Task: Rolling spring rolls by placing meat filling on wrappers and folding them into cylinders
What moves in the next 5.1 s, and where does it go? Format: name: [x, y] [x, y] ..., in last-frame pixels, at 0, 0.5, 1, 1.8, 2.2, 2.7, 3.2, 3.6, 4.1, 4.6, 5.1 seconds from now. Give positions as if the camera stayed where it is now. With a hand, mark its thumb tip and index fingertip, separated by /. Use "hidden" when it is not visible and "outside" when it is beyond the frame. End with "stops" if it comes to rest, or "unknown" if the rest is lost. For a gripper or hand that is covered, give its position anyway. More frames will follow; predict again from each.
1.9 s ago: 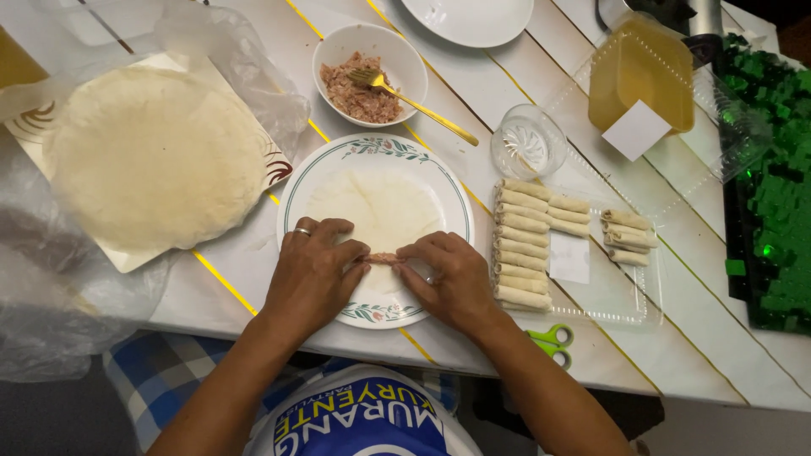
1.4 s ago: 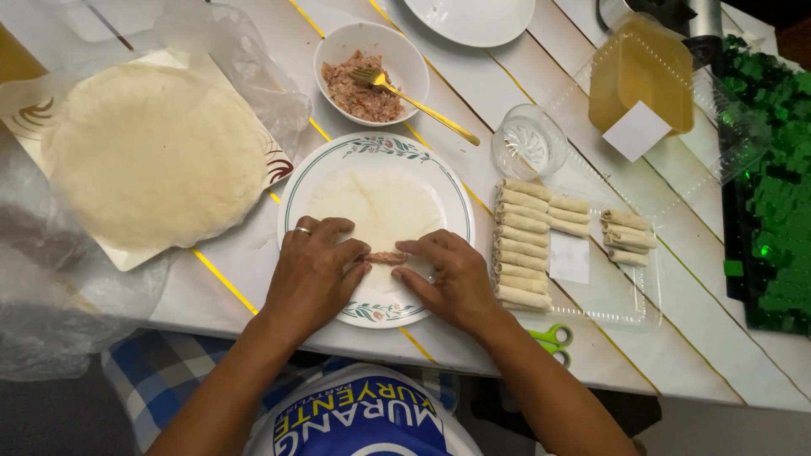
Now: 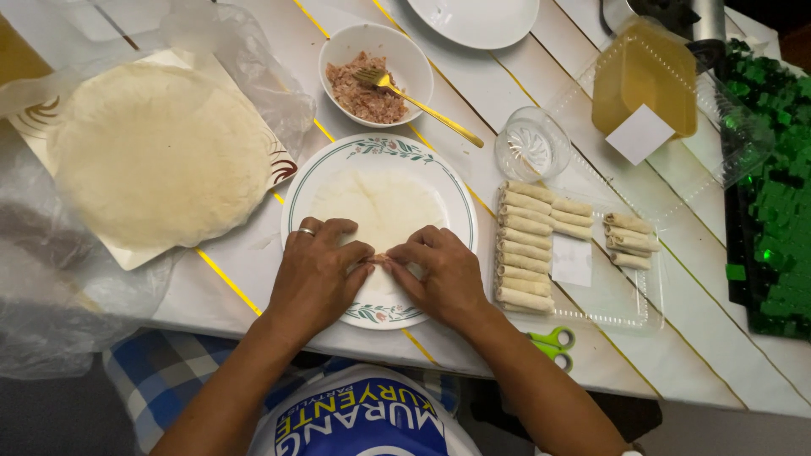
left hand: [365, 265]/[368, 256] [359, 257]/[364, 251] [364, 258]/[368, 257] [351, 260]/[360, 251] [352, 267]/[363, 236] [349, 272]/[362, 229] [350, 271]/[361, 235] [353, 271]/[361, 253] [352, 271]/[361, 255] [353, 272]/[362, 249] [352, 274]/[360, 242]
right hand: [391, 259]/[390, 254] [388, 262]/[385, 254] [384, 261]/[380, 252] [401, 264]/[395, 247] [371, 262]/[367, 243] [360, 255]/[359, 249] [396, 269]/[393, 244] [411, 266]/[405, 248] [409, 271]/[408, 244] [403, 261]/[402, 248] [404, 277]/[403, 240]

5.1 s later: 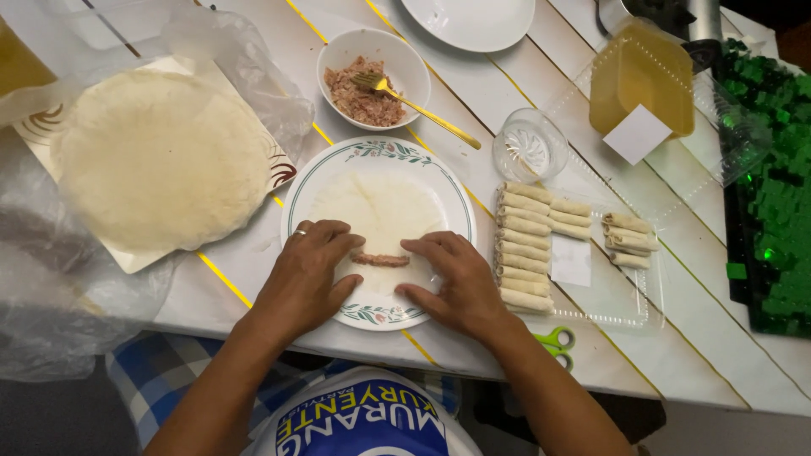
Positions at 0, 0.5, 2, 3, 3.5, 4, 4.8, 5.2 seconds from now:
left hand: [352, 276]/[360, 244] [351, 279]/[360, 237] [351, 246]/[352, 244] [363, 262]/[372, 256] [362, 261]/[372, 248] [348, 258]/[354, 255] [358, 257]/[360, 261] [342, 264]/[351, 243]
right hand: [403, 278]/[402, 241] [402, 282]/[392, 256] [393, 270]/[388, 263] [403, 262]/[396, 251] [401, 267]/[393, 260] [392, 264]/[384, 259] [379, 263]/[371, 255] [412, 260]/[409, 240]

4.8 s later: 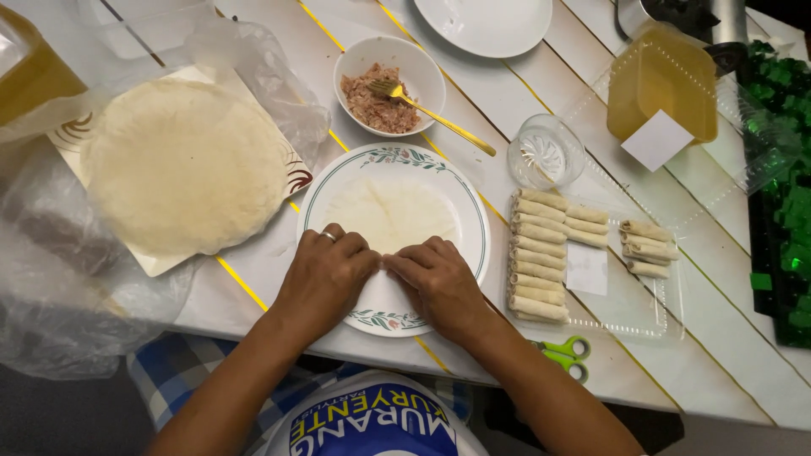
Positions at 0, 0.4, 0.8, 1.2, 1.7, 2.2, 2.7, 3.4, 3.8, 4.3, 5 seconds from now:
left hand: [373, 261]/[374, 265] [356, 268]/[365, 247] [361, 268]/[369, 258] [369, 265]/[371, 263] [387, 264]/[390, 265] stops
right hand: [393, 268]/[385, 259] [426, 265]/[423, 245] [427, 266]/[422, 253] [414, 269]/[408, 263] [420, 272]/[416, 251] [423, 278]/[415, 267] [455, 237]/[459, 217] [439, 227]/[446, 215] [436, 247]/[430, 208] [423, 251]/[419, 236] [410, 241]/[402, 215]

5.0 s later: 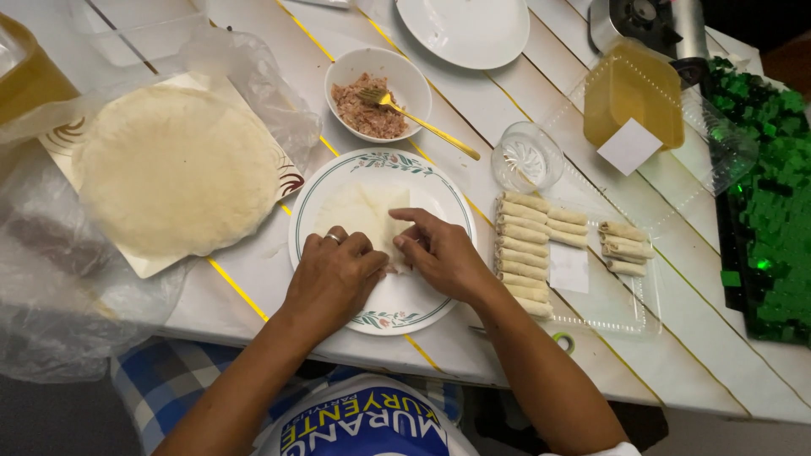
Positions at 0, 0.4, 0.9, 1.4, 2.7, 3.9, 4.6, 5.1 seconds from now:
thin spring roll wrapper: [369, 233] [368, 233] [368, 232] [369, 231] [367, 228] [381, 228] stops
left hand: [377, 268]/[384, 262] [376, 269]/[384, 258] [381, 265]/[386, 262] [381, 265]/[386, 262] [332, 262]/[334, 263] [364, 260]/[369, 259] [372, 272]/[380, 265] [361, 274]/[369, 253]
right hand: [401, 240]/[393, 216] [403, 258]/[396, 236] [409, 242]/[402, 226] [409, 221]/[405, 211] [378, 269]/[365, 258] [383, 273]/[371, 262] [399, 257]/[395, 228] [398, 236]/[402, 197]

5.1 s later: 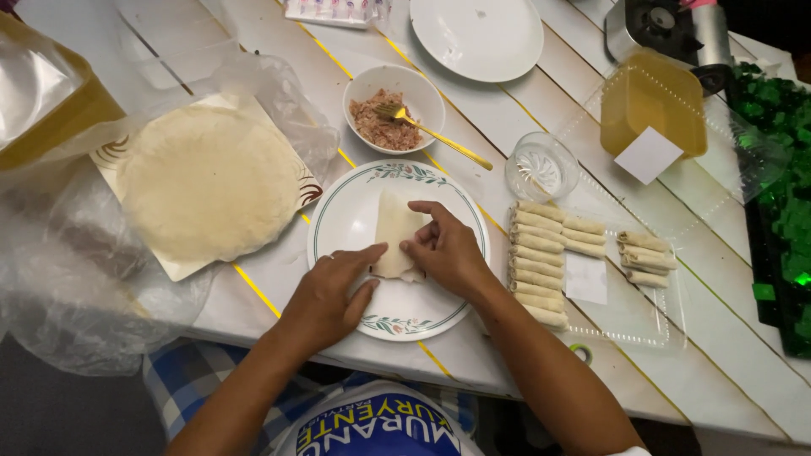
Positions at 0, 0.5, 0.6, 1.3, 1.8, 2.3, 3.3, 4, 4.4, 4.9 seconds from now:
left hand: [373, 281]/[382, 261] [393, 299]/[393, 266] [395, 298]/[396, 261] [367, 275]/[380, 244] [405, 302]/[404, 266] [404, 305]/[401, 260] [399, 308]/[399, 269] [395, 306]/[389, 272] [397, 307]/[396, 278] [402, 309]/[403, 279]
right hand: [410, 245]/[415, 207] [409, 246]/[417, 207] [409, 245]/[415, 207] [410, 246]/[416, 210] [412, 249]/[419, 207] [397, 259]/[386, 221] [387, 259]/[374, 216] [395, 252]/[377, 212] [400, 222]/[390, 185] [427, 265]/[424, 229]

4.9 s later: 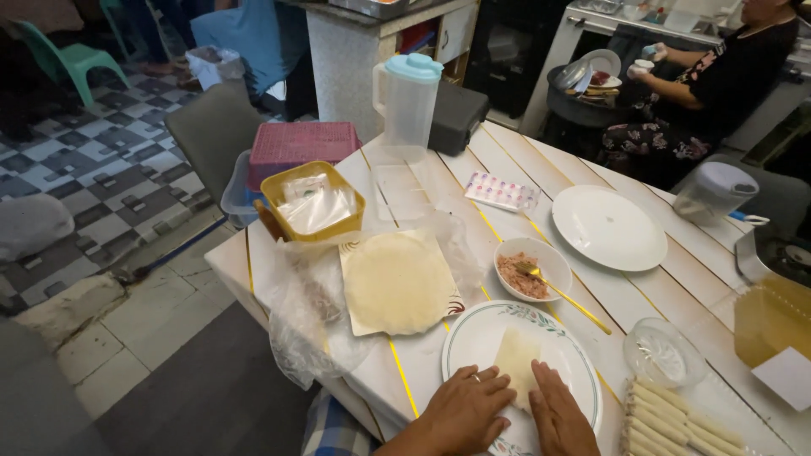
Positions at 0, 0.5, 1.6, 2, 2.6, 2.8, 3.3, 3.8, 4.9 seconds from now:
left hand: [506, 424]/[513, 398] [506, 426]/[512, 401] [503, 426]/[508, 399] [503, 421]/[514, 389] [506, 420]/[516, 391] [505, 419]/[515, 390] [505, 419]/[515, 390] [505, 420]/[517, 392] [509, 415]/[521, 380]
right hand: [535, 395]/[536, 365] [543, 389]/[541, 364] [544, 389]/[537, 371] [541, 390]/[536, 364] [546, 389]/[540, 364] [545, 389]/[539, 364] [550, 387]/[541, 365] [553, 383]/[546, 354] [516, 378]/[507, 343]

